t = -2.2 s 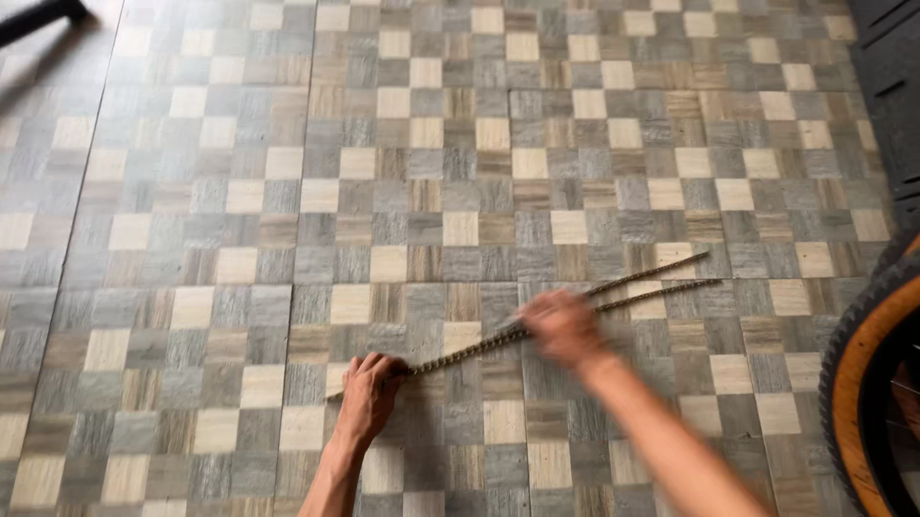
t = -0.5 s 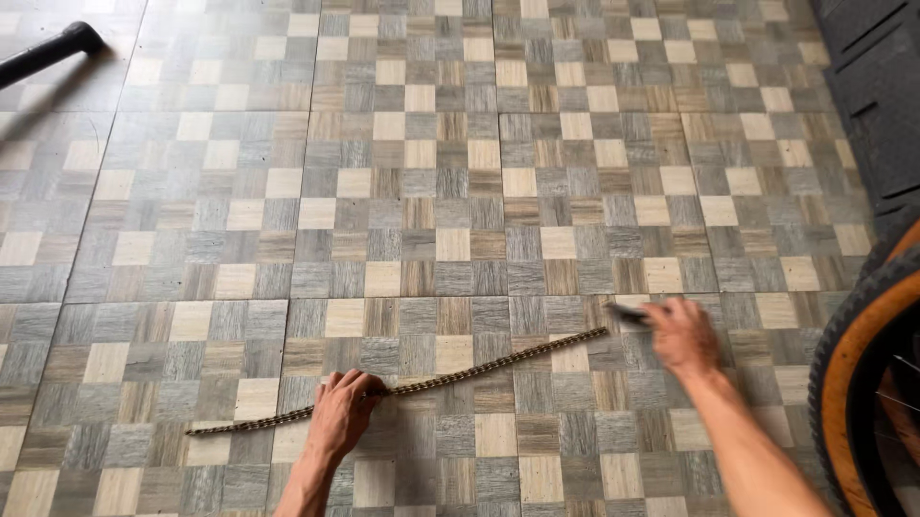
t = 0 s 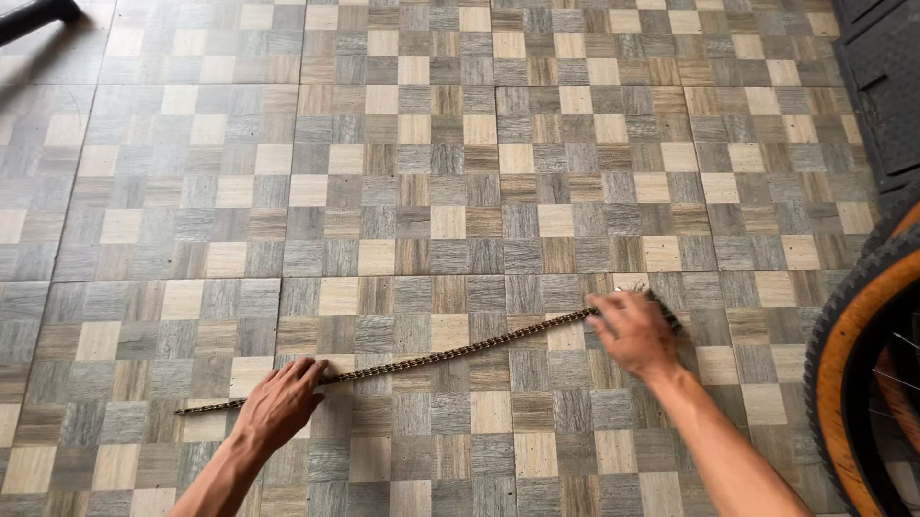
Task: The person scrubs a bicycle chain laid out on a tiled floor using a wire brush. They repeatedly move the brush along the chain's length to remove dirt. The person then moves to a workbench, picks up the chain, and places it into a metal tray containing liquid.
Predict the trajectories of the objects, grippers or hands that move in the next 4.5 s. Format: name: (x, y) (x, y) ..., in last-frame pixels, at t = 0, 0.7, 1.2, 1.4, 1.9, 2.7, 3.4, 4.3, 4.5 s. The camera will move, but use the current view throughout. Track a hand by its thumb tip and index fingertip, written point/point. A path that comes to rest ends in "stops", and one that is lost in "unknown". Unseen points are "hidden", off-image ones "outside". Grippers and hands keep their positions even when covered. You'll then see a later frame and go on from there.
bicycle chain: (391, 368) (385, 370) (386, 378) (385, 382) (376, 389) (384, 380) (387, 388) (381, 387) (378, 389)
wire brush: (663, 312) (663, 312) (663, 312) (663, 312) (663, 312) (663, 312) (663, 312) (663, 312) (642, 311)
left hand: (317, 394)/(322, 357) (310, 399)/(313, 387) (317, 405)/(312, 403) (313, 412)/(316, 409) (280, 407)/(294, 389) (290, 403)/(288, 395) (202, 435)/(208, 415) (184, 439)/(189, 422) (252, 392)/(262, 358)
right hand: (593, 328)/(593, 303) (574, 344)/(568, 323) (568, 350)/(567, 335) (575, 342)/(575, 340) (580, 327)/(564, 323) (591, 344)/(591, 333) (591, 337)/(588, 321) (661, 330)/(700, 323) (651, 352)/(673, 349)

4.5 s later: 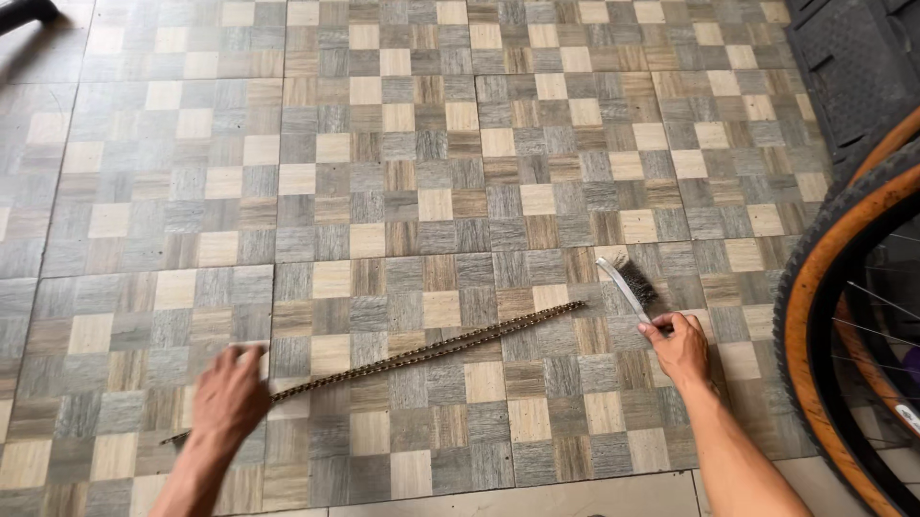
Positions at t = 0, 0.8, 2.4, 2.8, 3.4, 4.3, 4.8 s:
wire brush: (631, 287) (455, 307) (431, 325) (431, 311) (421, 321) (456, 324) (428, 342)
left hand: (252, 382)/(261, 349) (424, 299)/(431, 317) (337, 376)/(336, 380) (342, 379)/(341, 384) stops
right hand: (640, 330)/(662, 327) (499, 318)/(512, 294) (456, 326)/(443, 323) (451, 321)/(447, 328) (437, 330)/(431, 335) (476, 327)/(477, 330) (453, 343)/(447, 336)

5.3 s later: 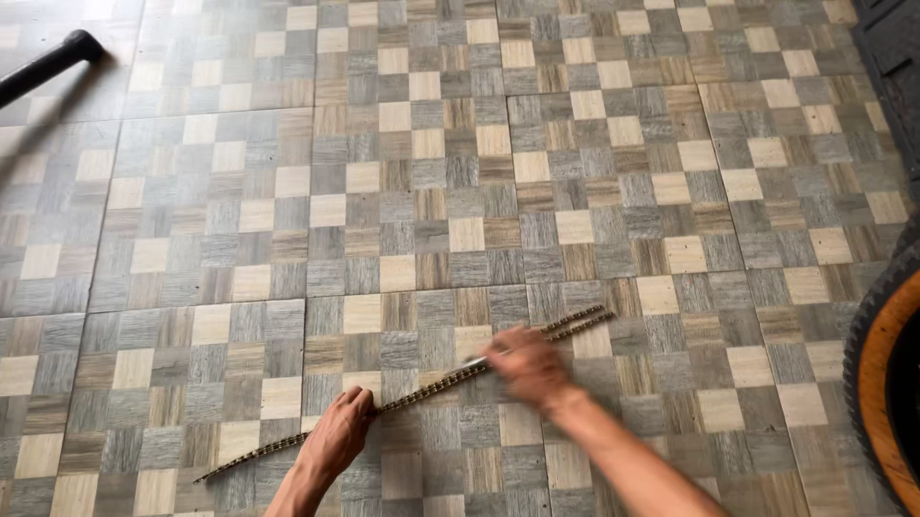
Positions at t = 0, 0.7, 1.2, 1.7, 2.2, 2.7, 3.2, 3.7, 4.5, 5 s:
bicycle chain: (411, 398) (409, 396) (409, 400) (411, 387) (404, 398) (401, 401) (397, 400) (423, 381) (503, 345) (497, 350)
wire brush: (496, 358) (504, 352) (524, 335) (580, 304) (606, 306) (637, 292) (572, 323) (482, 360) (435, 381) (577, 299)
left hand: (369, 408)/(366, 409) (361, 407)/(363, 407) (355, 414)/(364, 409) (362, 404)/(367, 399) (345, 409)/(368, 392) (352, 407)/(364, 398) (354, 403)/(362, 405) (380, 397)/(380, 398) (372, 408)/(364, 396) (368, 409)/(366, 410)
right hand: (516, 342)/(492, 345) (526, 334)/(504, 333) (545, 322)/(540, 329) (592, 306)/(590, 318) (614, 307)/(602, 304) (641, 300)/(622, 287) (572, 322)/(566, 315) (496, 360)/(485, 353) (460, 373)/(446, 373) (582, 304)/(564, 296)

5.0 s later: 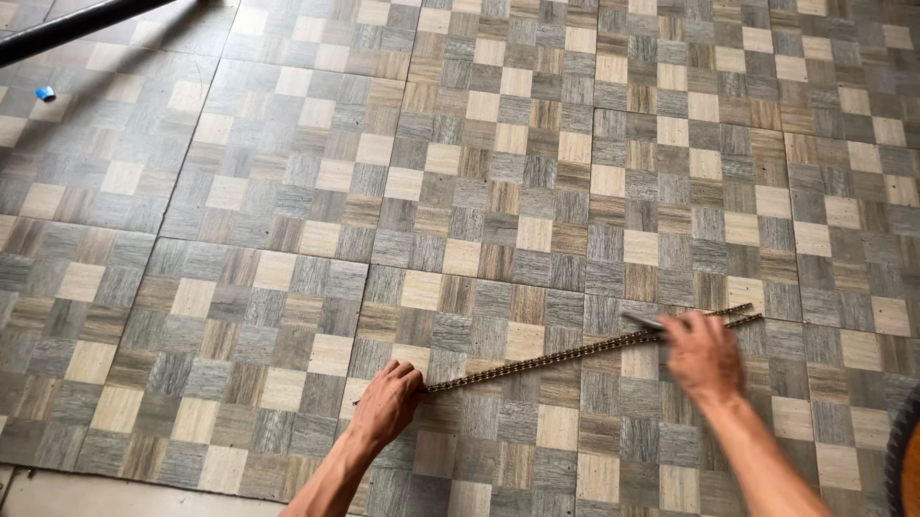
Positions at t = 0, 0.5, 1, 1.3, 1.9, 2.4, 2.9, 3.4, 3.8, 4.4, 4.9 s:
bicycle chain: (556, 358) (554, 357) (561, 354) (562, 353) (559, 360) (556, 358) (563, 360) (561, 356) (615, 346) (657, 338) (664, 334)
wire brush: (654, 326) (636, 330) (559, 359) (538, 343) (548, 346) (654, 318) (669, 343) (616, 349) (679, 322) (559, 355) (521, 360)
left hand: (418, 385)/(416, 386) (420, 389)/(414, 389) (425, 389)/(420, 387) (427, 385)/(422, 387) (424, 388)/(419, 390) (424, 389)/(417, 390) (429, 390)/(424, 388) (428, 391)/(423, 388) (483, 373)/(476, 371) (476, 386)/(470, 364) (485, 388)/(476, 372)
right hand: (659, 332)/(640, 320) (627, 329)/(617, 328) (576, 355)/(563, 355) (554, 351)/(543, 347) (573, 343)/(555, 345) (636, 343)/(637, 331) (679, 344)/(669, 339) (621, 347)/(611, 347) (688, 337)/(690, 326) (572, 361)/(563, 353) (539, 366)/(527, 353)

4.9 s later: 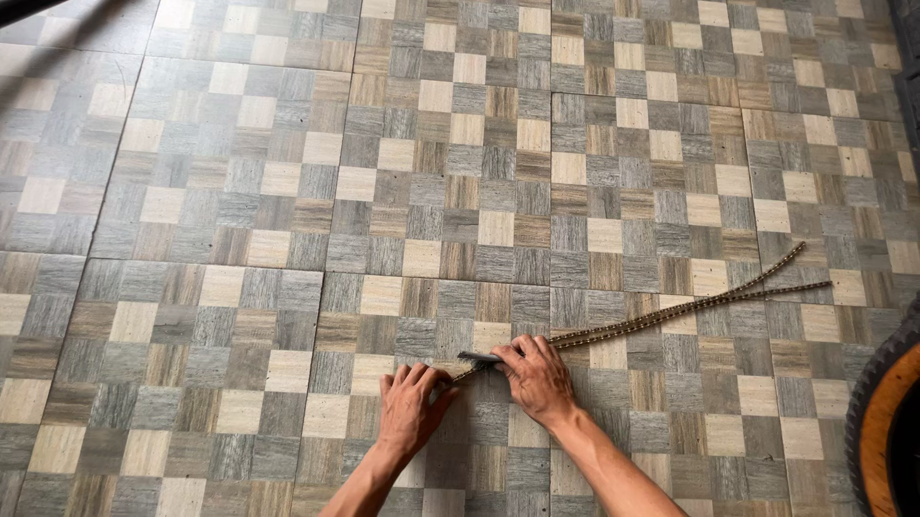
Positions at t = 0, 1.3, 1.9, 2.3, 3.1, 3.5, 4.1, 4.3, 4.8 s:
bicycle chain: (630, 325) (642, 330) (640, 329) (629, 326) (634, 353) (650, 414) (449, 370) (435, 380) (413, 400)
wire brush: (492, 360) (500, 366) (491, 373) (562, 321) (547, 467) (538, 491) stops
left hand: (455, 393)/(445, 377) (453, 389)/(445, 388) (451, 390)/(442, 389) (449, 389)/(441, 387) (457, 386)/(451, 384) (540, 440)/(521, 349) (357, 396)/(331, 406) (309, 424)/(293, 431) (230, 459)/(218, 466)
right hand: (510, 365)/(497, 353) (530, 367)/(516, 351) (522, 360)/(500, 356) (591, 328)/(571, 333) (560, 453)/(555, 428) (502, 404)/(504, 386) (811, 323)/(797, 325) (623, 368)/(623, 359) (611, 372)/(611, 363)

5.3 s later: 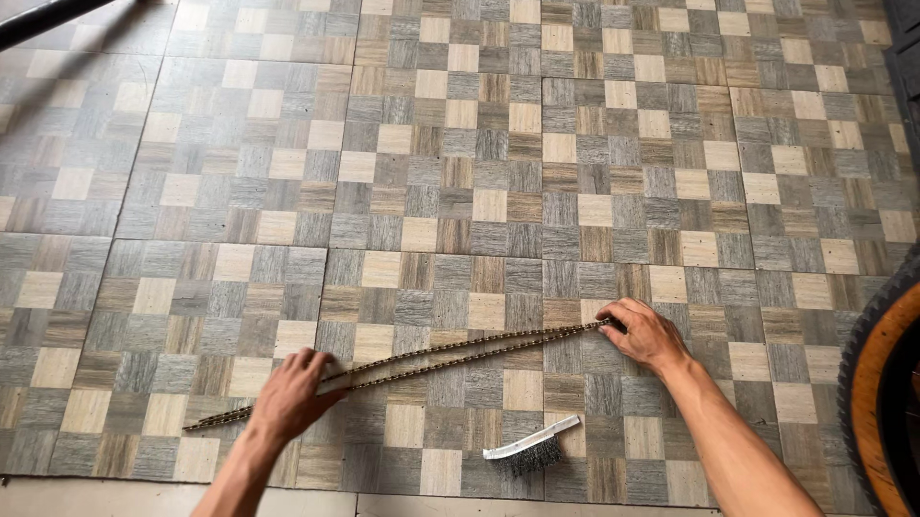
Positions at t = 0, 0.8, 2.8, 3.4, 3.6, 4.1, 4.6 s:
wire brush: (532, 445) (532, 445) (510, 341) (518, 337) (596, 321) (517, 340) (488, 355)
left hand: (339, 395)/(327, 364) (352, 372)/(347, 360) (445, 360)/(443, 356) stops
right hand: (605, 331)/(602, 322) (580, 339)/(582, 327) (540, 322)/(527, 334) (544, 323)/(528, 326) (593, 314)/(592, 324) (540, 334)/(519, 338) (517, 339)/(499, 342)

